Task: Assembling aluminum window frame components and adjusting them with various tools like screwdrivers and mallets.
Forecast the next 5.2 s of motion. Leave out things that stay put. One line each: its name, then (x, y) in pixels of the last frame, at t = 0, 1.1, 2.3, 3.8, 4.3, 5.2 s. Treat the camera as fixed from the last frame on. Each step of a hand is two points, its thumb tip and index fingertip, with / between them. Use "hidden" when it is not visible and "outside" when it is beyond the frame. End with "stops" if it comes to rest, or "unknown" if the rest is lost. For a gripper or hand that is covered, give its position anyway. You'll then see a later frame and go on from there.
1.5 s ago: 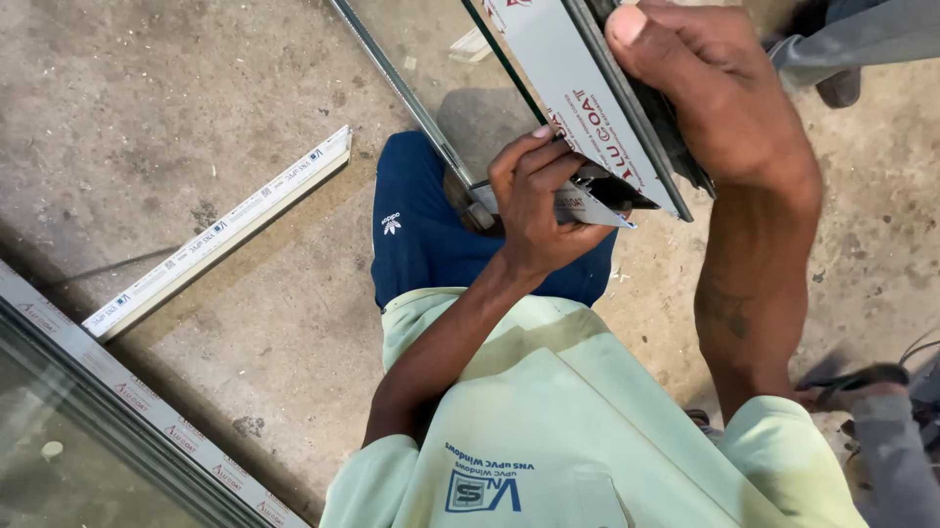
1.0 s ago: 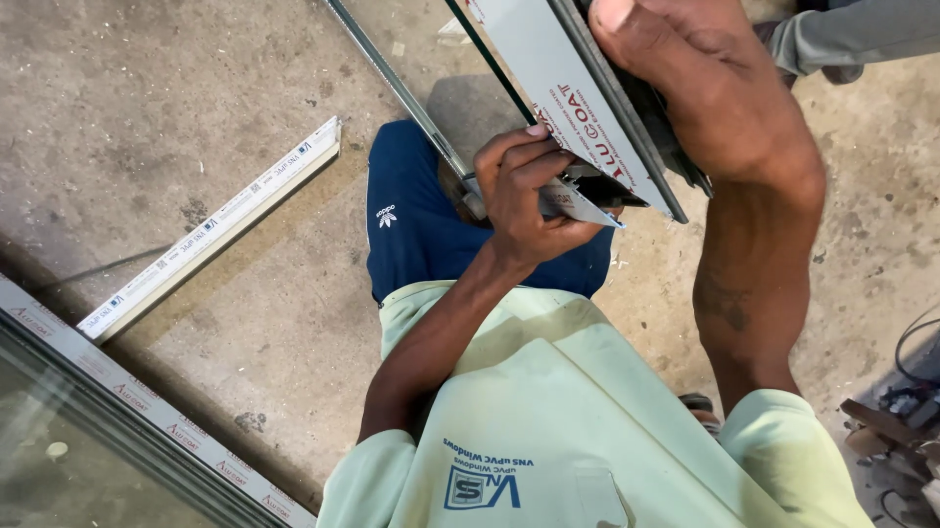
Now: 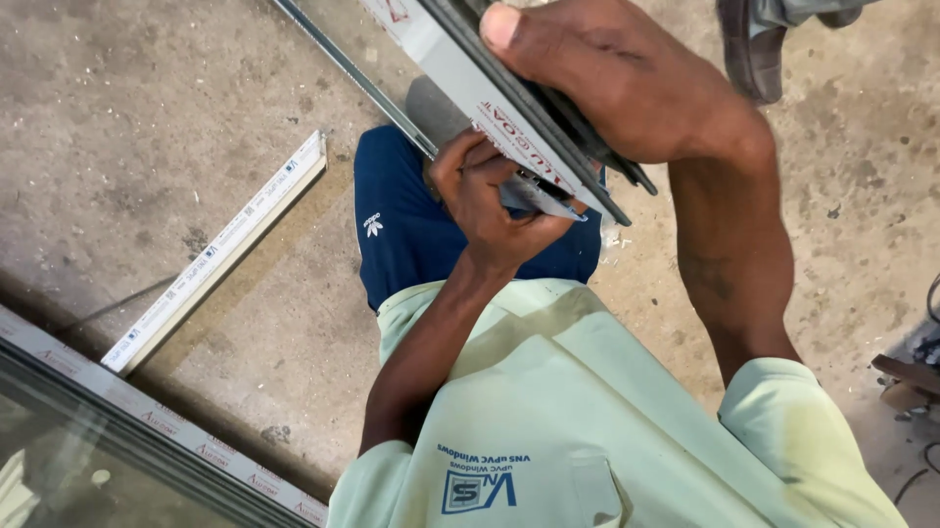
aluminum window sash with glass: (477, 73) (490, 79) outside (428, 192) (398, 192) (326, 41)
left hand: (591, 178)/(522, 156) (587, 182)/(521, 157) (567, 159)/(472, 130) (461, 191)/(432, 180) (402, 200)/(338, 199) (549, 192)/(482, 143)
right hand: (524, 35)/(526, 104) (566, 91)/(509, 110) (521, 142)/(503, 112) (596, 251)/(599, 247) (616, 252)/(616, 245) (667, 213)/(672, 209)

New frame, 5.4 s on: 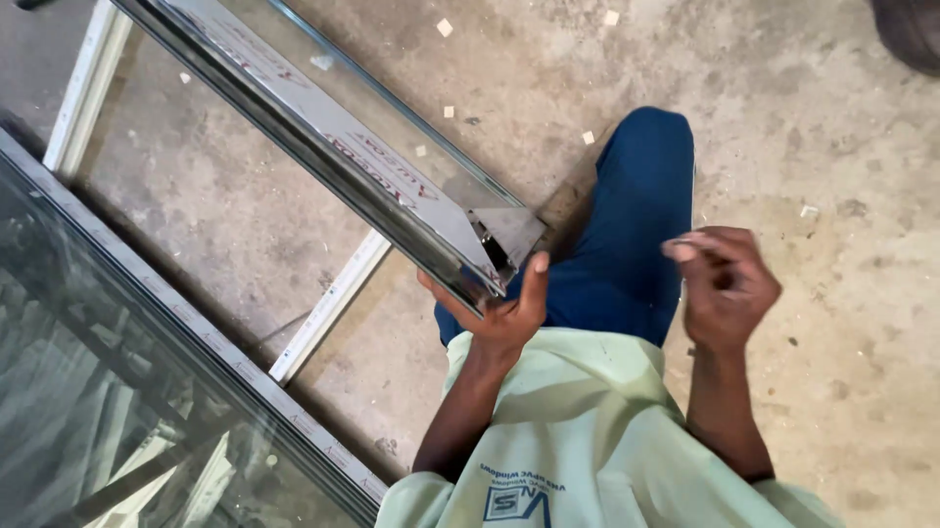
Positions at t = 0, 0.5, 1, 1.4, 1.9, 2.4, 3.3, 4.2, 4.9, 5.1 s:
aluminum window sash with glass: (331, 154) (358, 135) (326, 133) (314, 131) (320, 125) (314, 141) (317, 154) (318, 147) stops
small metal corner plate: (676, 243) (484, 316) (517, 295) (553, 273) (548, 274) (543, 275) (542, 285) (554, 271) (562, 274) (562, 273)
left hand: (547, 260)/(455, 237) (447, 284)/(473, 287) (465, 250)/(445, 204) (458, 225)/(443, 205) (473, 200)/(450, 199) (504, 314)/(474, 266) (497, 414)/(491, 376) (490, 290)/(466, 242) stops
right hand: (682, 248)/(692, 245) (506, 343)/(490, 330) (568, 269)/(557, 257) (564, 271)/(575, 272) (564, 267)/(560, 273) (551, 274)/(562, 292) (554, 280)/(562, 298) (560, 266)/(569, 281) (565, 274)/(571, 287) (569, 272)/(570, 289)

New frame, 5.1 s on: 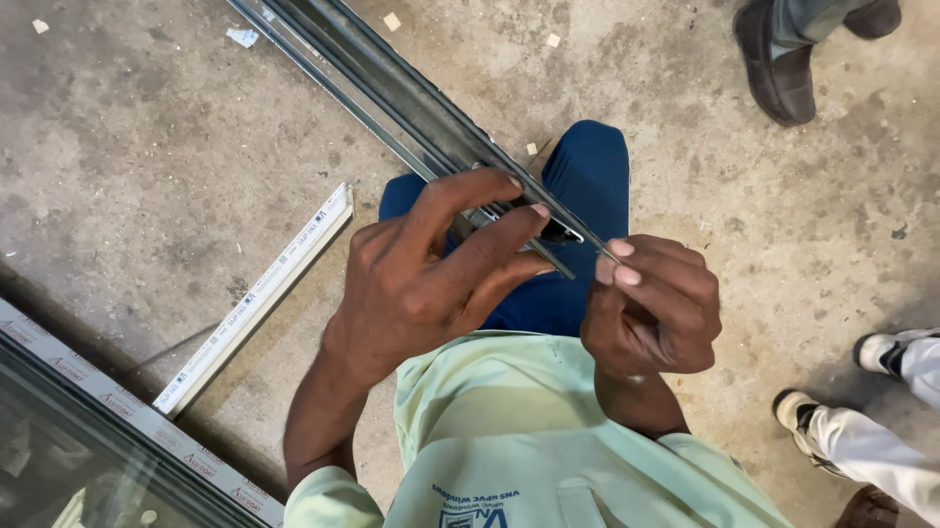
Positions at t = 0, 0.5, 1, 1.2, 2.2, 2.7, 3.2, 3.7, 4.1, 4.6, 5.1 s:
aluminum window sash with glass: (382, 91) (382, 94) (409, 103) (409, 103) (409, 103) (409, 103) (351, 43) (348, 44) (348, 49) (368, 45) (404, 179)
small metal corner plate: hidden hidden (438, 340) (510, 352) (554, 337) (570, 310) (556, 274) (551, 278) (538, 270) hidden hidden
left hand: (545, 275)/(534, 216) (549, 277)/(536, 220) (498, 433)/(454, 265) (528, 512)/(497, 276) (554, 342)/(543, 330) (532, 317)/(507, 303) (541, 186)/(542, 122) (544, 172)/(530, 174) (528, 186)/(530, 175) (554, 304)/(524, 175) (415, 270)/(387, 215)
right hand: (612, 254)/(624, 270) (592, 247)/(650, 251) (574, 342)/(626, 319) (497, 382)/(511, 365) (574, 338)/(621, 337) (566, 317)/(582, 312) (556, 271)/(579, 273) (550, 270)/(578, 271) (534, 266)/(576, 258) (605, 238)/(617, 230) (623, 207)/(638, 199)

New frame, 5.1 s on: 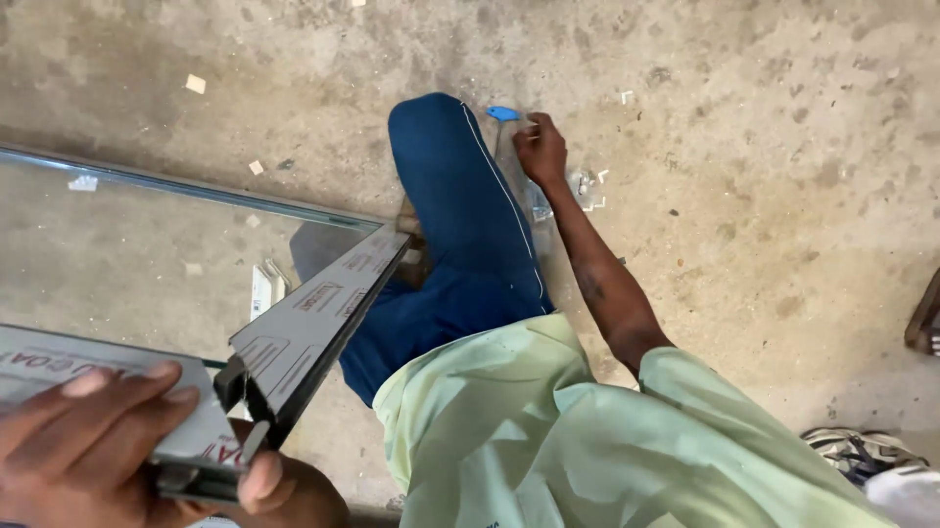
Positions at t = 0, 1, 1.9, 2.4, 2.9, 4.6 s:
aluminum window sash with glass: (191, 330) outside outside outside outside hidden
blue T-handle hex key: (501, 122) (526, 108) (419, 374) (397, 357) (362, 418) (490, 277)
left hand: (230, 433)/(175, 394) (308, 518)/(199, 369) (167, 517)/(132, 364) (55, 508)/(109, 352) (65, 455)/(117, 352) unknown
right hand: (518, 134)/(530, 117) (533, 113)/(545, 103) (426, 422)/(450, 395) (406, 395)/(428, 383) (389, 514)/(383, 430) (553, 246)/(552, 242)

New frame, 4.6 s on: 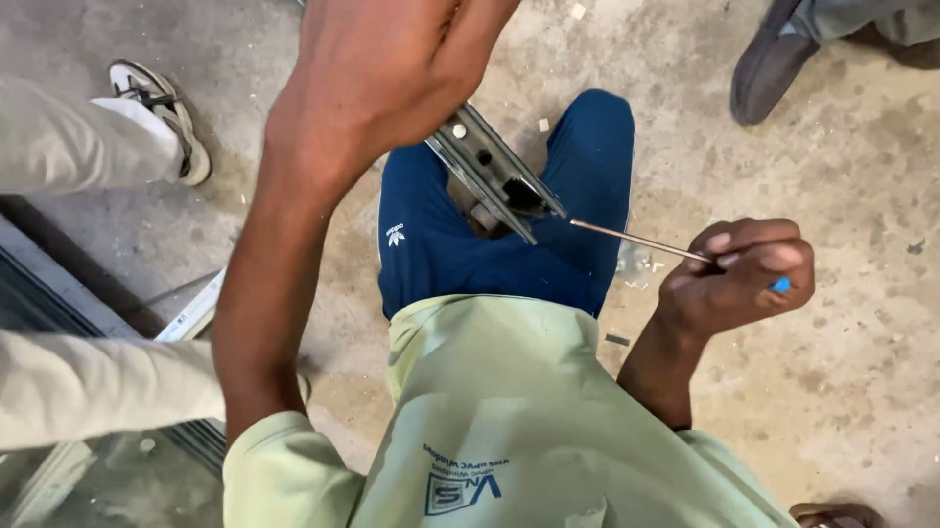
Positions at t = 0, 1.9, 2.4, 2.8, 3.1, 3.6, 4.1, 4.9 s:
aluminum window sash with glass: hidden hidden hidden (540, 197) outside outside outside (361, 14)
blue T-handle hex key: (690, 255) hidden hidden hidden (598, 220) (556, 242) (567, 252) (587, 242)

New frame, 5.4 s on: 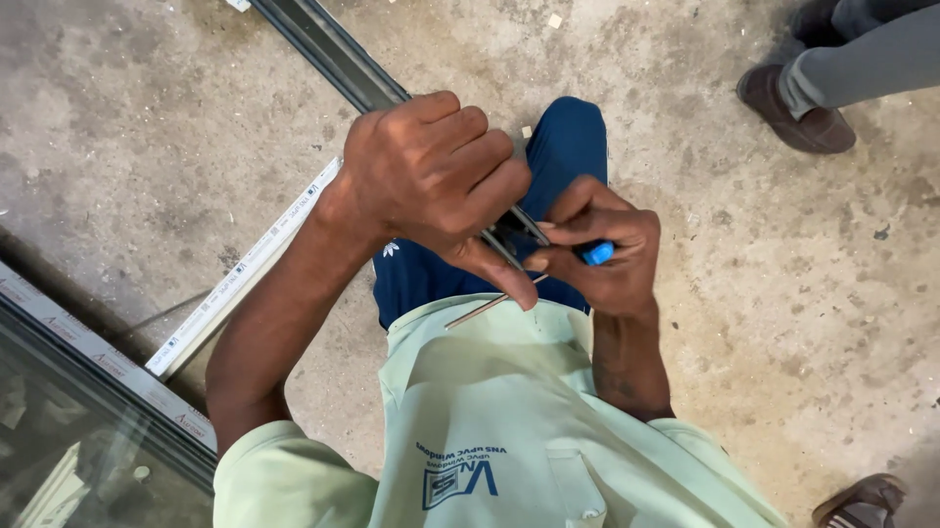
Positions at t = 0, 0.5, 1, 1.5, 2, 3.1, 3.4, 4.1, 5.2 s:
aluminum window sash with glass: (338, 62) (348, 65) (379, 34) (384, 38) (383, 37) (399, 24) (388, 30) (384, 18) (392, 31)
blue T-handle hex key: (540, 279) (522, 258) (620, 270) (580, 289) (552, 285) (548, 297) (543, 293) (579, 292) (552, 264)
left hand: (528, 309)/(473, 183) (535, 305)/(466, 186) (526, 290)/(465, 180) (523, 231)/(468, 180) (529, 217)/(471, 174) (550, 195)/(491, 172) (546, 178)/(482, 173) (550, 172)/(489, 169) (530, 159)/(488, 164)
right hand: (528, 261)/(544, 239) (530, 223)/(545, 216) (672, 245)/(620, 246) (582, 300)/(583, 287) (545, 281)/(545, 262) (548, 278)/(546, 261) (551, 279)/(546, 258) (569, 283)/(571, 263) (542, 263)/(547, 248)

